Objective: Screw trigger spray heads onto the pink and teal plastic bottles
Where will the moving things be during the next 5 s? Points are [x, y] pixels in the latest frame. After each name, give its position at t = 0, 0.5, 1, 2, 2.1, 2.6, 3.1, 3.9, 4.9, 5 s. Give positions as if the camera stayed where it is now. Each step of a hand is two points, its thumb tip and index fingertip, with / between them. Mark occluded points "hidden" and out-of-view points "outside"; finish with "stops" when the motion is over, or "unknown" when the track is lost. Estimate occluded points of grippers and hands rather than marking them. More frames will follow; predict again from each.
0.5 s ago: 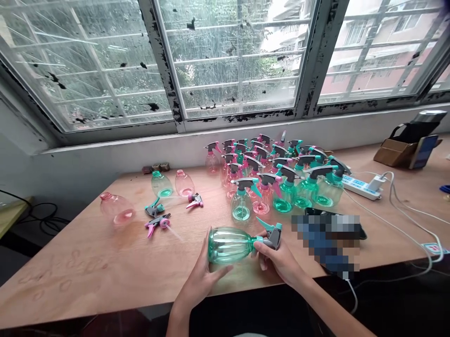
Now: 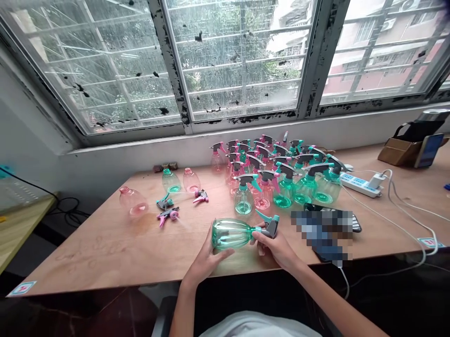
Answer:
left hand: [232, 247]/[216, 216] [233, 249]/[215, 215] [231, 246]/[217, 216] [230, 248]/[215, 217] [232, 249]/[217, 217] [232, 249]/[215, 217] [231, 247]/[214, 217] [232, 250]/[213, 217] [230, 254]/[213, 222] [230, 256]/[213, 222]
right hand: [254, 232]/[257, 230] [255, 232]/[258, 230] [255, 232]/[259, 231] [253, 235]/[256, 232] [253, 235]/[257, 232] [254, 235]/[257, 232] [253, 234]/[257, 232] [253, 234]/[256, 232] [250, 236]/[254, 239] [251, 236]/[254, 237]

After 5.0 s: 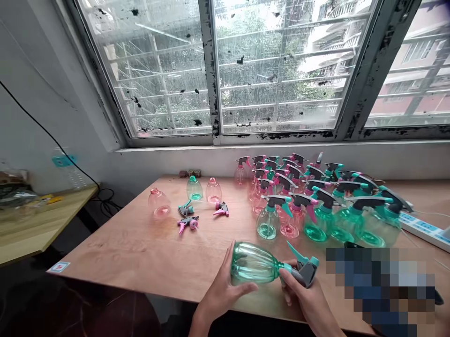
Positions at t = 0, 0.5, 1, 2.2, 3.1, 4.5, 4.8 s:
left hand: [255, 286]/[236, 239] [257, 284]/[229, 241] [256, 275]/[233, 238] [258, 279]/[233, 236] [257, 273]/[234, 237] [251, 275]/[237, 242] [255, 278]/[232, 239]
right hand: [281, 267]/[283, 269] [286, 262]/[287, 268] [288, 259]/[286, 260] stops

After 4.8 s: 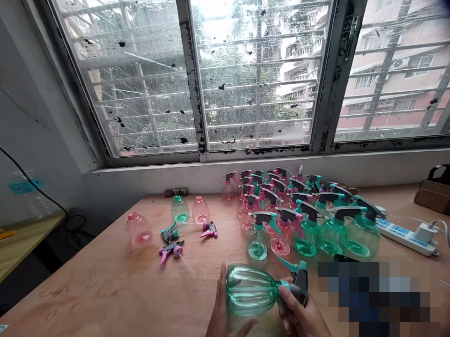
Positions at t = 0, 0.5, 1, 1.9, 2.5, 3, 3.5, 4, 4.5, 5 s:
left hand: [249, 316]/[222, 267] [252, 328]/[227, 267] [250, 326]/[228, 268] [250, 328]/[228, 269] [250, 326]/[229, 268] [250, 328]/[228, 268] [251, 324]/[228, 268] [250, 321]/[227, 267] stops

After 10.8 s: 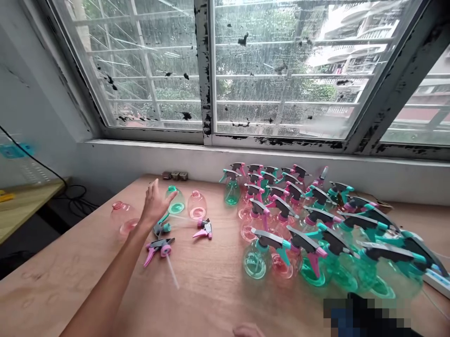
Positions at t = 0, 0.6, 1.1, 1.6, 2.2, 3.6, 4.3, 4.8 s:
pink plastic bottle: [126, 221] [119, 232] [126, 300] hidden outside outside [231, 336] [228, 336]
pink and grey trigger spray head: [205, 229] [203, 230] [222, 313] hidden outside outside outside outside
left hand: [174, 191]/[159, 179] [139, 230]/[110, 221] [156, 300]/[123, 240] outside/[106, 335] outside/[186, 299] outside/[198, 278] outside/[212, 279] outside/[214, 278]

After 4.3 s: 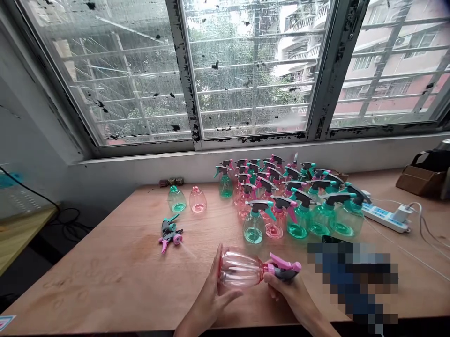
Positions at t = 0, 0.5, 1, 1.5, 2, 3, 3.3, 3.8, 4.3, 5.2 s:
pink and grey trigger spray head: [283, 270] [279, 278] [280, 285] [282, 275] [283, 271] [285, 269] [287, 266] [285, 268] stops
left hand: [240, 290]/[220, 244] [229, 279]/[221, 245] [228, 273]/[231, 260] [230, 278]/[225, 250] [238, 292]/[220, 249] [236, 291]/[223, 249] [238, 292]/[222, 248] [237, 288]/[219, 247] [237, 289]/[224, 248] [239, 294]/[219, 247]
right hand: [266, 273]/[264, 267] [259, 280]/[262, 270] [262, 285]/[263, 273] [262, 280]/[263, 268] [266, 274]/[266, 271] [266, 273]/[268, 269] [268, 269]/[270, 269] [267, 270]/[269, 270] [266, 272]/[269, 271] [265, 275]/[265, 269]

